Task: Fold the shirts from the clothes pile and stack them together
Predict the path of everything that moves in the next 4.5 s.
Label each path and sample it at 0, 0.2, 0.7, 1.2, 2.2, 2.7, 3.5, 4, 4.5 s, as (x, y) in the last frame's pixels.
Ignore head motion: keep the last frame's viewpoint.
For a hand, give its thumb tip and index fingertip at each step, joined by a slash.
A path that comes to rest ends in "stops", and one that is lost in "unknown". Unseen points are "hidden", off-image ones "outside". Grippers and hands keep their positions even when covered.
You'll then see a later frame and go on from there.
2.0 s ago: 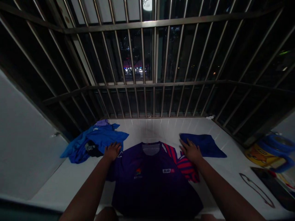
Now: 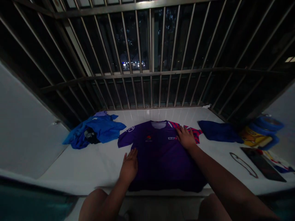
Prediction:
purple jersey with red-striped sleeve: (160, 155) (160, 155) (159, 155) (160, 157) (162, 156) (164, 155) (162, 161) (159, 160) (162, 154)
left hand: (134, 159)/(137, 151) (135, 159)/(138, 151) (132, 157)/(137, 155) (123, 139)/(120, 144) (138, 147)/(139, 141) (132, 148)/(139, 143) (131, 143)/(135, 143) (131, 140)/(133, 144) (134, 140)/(132, 144)
right hand: (177, 136)/(176, 130) (173, 155)/(173, 148) (179, 164)/(177, 157) (179, 164)/(177, 157) (174, 157)/(174, 156) (157, 146)/(156, 148) (147, 123)/(150, 120) (140, 141)/(140, 140) (152, 158)/(154, 150)

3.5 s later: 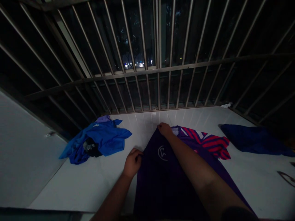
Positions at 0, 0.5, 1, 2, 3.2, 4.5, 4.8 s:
purple jersey with red-striped sleeve: (177, 178) (175, 177) (179, 171) (179, 175) (170, 175) stops
left hand: (139, 157)/(143, 156) (139, 153)/(141, 157) (142, 153)/(140, 158) (147, 176)/(147, 178) (146, 155)/(144, 150) (178, 131)/(174, 127) (178, 137)/(179, 135)
right hand: (156, 129)/(158, 125) (150, 154)/(149, 152) (167, 177)/(168, 166) (173, 168)/(172, 168) (213, 142)/(218, 141) (201, 165)/(197, 157) (198, 183)/(190, 172)

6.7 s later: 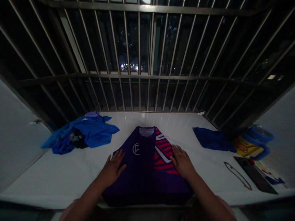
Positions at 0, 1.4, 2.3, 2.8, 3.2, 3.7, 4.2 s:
purple jersey with red-striped sleeve: (147, 165) (147, 161) (149, 171) (148, 172) (147, 173) stops
left hand: (124, 163)/(125, 153) (134, 131)/(134, 131) (139, 150)/(140, 144) (135, 150)/(131, 142) (135, 150)/(132, 142) (134, 150)/(132, 142) (132, 148)/(132, 142)
right hand: (171, 157)/(171, 148) (158, 130)/(156, 130) (155, 155)/(156, 145) (163, 151)/(166, 142) (158, 164)/(158, 151) (167, 163)/(166, 156) (168, 158)/(170, 152)

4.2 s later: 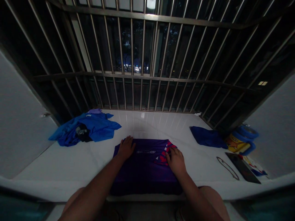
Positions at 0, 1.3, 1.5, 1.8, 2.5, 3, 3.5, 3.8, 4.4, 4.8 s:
purple jersey with red-striped sleeve: (147, 166) (150, 154) (150, 161) (149, 162) (150, 162) (150, 163) (149, 162) (150, 163) (150, 165) (151, 155)
left hand: (133, 143)/(133, 137) (130, 123)/(129, 123) (125, 137)/(127, 137) (121, 164)/(125, 161) (126, 161)/(125, 157) (127, 169)/(129, 165) (123, 167)/(126, 166) (121, 167)/(125, 165) (105, 189)/(118, 180) (122, 150)/(120, 151)
right hand: (167, 152)/(168, 147) (170, 124)/(170, 124) (175, 139)/(174, 138) (176, 166)/(172, 162) (178, 152)/(179, 150) (181, 151)/(181, 147) (178, 165)/(173, 162) (179, 169)/(173, 166) unknown

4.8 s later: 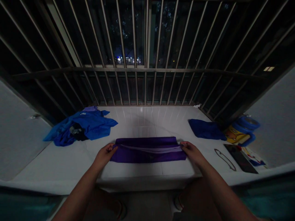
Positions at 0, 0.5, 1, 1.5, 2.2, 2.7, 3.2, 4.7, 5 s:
purple jersey with red-striped sleeve: (148, 150) (146, 150) (145, 150) (148, 149) (140, 152) (155, 147) (157, 147) (210, 128) (207, 130)
right hand: (181, 145)/(180, 145) (177, 153)/(177, 148) (175, 148)/(179, 149) (165, 132)/(168, 131) (124, 170)/(120, 168) (181, 150)/(177, 145) (171, 147)/(173, 147) (191, 127)/(193, 125) (165, 157)/(168, 150)

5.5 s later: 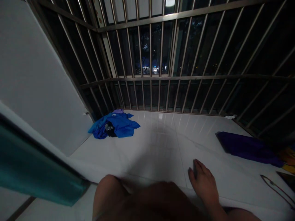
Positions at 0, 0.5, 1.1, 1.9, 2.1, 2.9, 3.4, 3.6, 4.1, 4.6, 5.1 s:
blue T-shirt with white logos: (123, 125) (123, 125) (128, 127) (163, 176) (157, 171) (154, 183) (168, 192) (185, 205) (175, 219) (172, 176) (169, 160)
right hand: (191, 169)/(192, 161) (191, 169)/(191, 162) (191, 169)/(192, 162) (180, 181)/(178, 182) (164, 215)/(163, 213) (166, 168)/(161, 166) (174, 178)/(173, 185) (202, 185)/(205, 200) unknown

